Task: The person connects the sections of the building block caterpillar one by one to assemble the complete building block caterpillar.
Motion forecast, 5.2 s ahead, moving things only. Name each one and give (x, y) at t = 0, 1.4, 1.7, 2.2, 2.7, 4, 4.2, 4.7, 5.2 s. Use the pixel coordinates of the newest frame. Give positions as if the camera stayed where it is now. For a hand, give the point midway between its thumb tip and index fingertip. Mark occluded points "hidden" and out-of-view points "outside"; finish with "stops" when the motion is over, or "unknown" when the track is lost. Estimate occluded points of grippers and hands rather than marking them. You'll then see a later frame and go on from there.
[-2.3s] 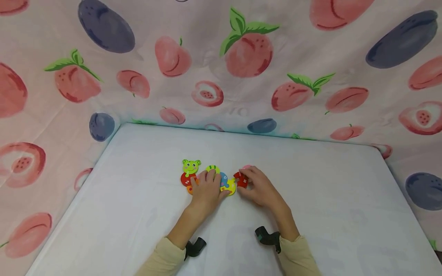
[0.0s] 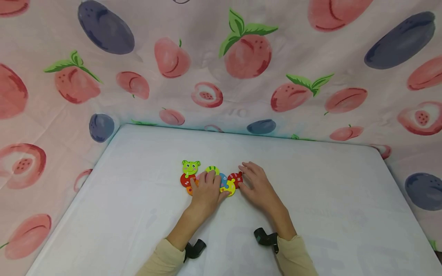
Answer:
pink spotted block: hidden (251, 169) (252, 169) (252, 171) (252, 172) (245, 174) stops
left hand: (225, 186) (236, 190) stops
right hand: (240, 176) (252, 173) (252, 172) (252, 173) (251, 174) (243, 174) (244, 175) (244, 174) (250, 177)

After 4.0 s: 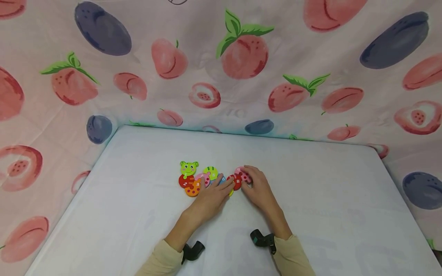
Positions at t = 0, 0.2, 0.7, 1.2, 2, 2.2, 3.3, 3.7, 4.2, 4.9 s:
orange number 10 tail block: (260, 200) (260, 200) (260, 200) (260, 200) (260, 200) (260, 200) (261, 198) (260, 198) (258, 192) (252, 184)
right hand: (242, 175) (242, 175) (242, 174) (248, 177) (262, 197) (261, 199) (261, 198) (261, 197) (259, 191) (252, 184)

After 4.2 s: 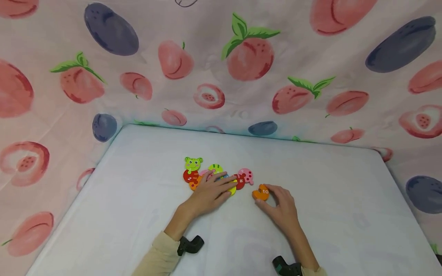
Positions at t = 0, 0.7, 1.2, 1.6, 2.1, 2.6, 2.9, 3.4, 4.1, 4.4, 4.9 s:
green-headed caterpillar block chain: (209, 176) (209, 176) (209, 176) (209, 176) (215, 178) (217, 179) (221, 179) stops
red number 8 block: (238, 182) (238, 182) (238, 182) (238, 182) (245, 181) (248, 182) (252, 181) stops
pink spotted block: (245, 176) (245, 176) (245, 176) (245, 176) (253, 174) (256, 175) (260, 175) stops
orange number 10 tail block: (261, 193) (254, 185) (253, 184) (254, 184) (260, 185) (263, 185) (268, 185) (268, 185) (269, 184) (269, 184) (269, 180)
left hand: (236, 188) (236, 188) (236, 188) (231, 187) (209, 180) stops
right hand: (261, 192) (254, 184) (253, 183) (254, 185) (261, 185) (264, 185) (269, 185) (269, 186) (272, 184) stops

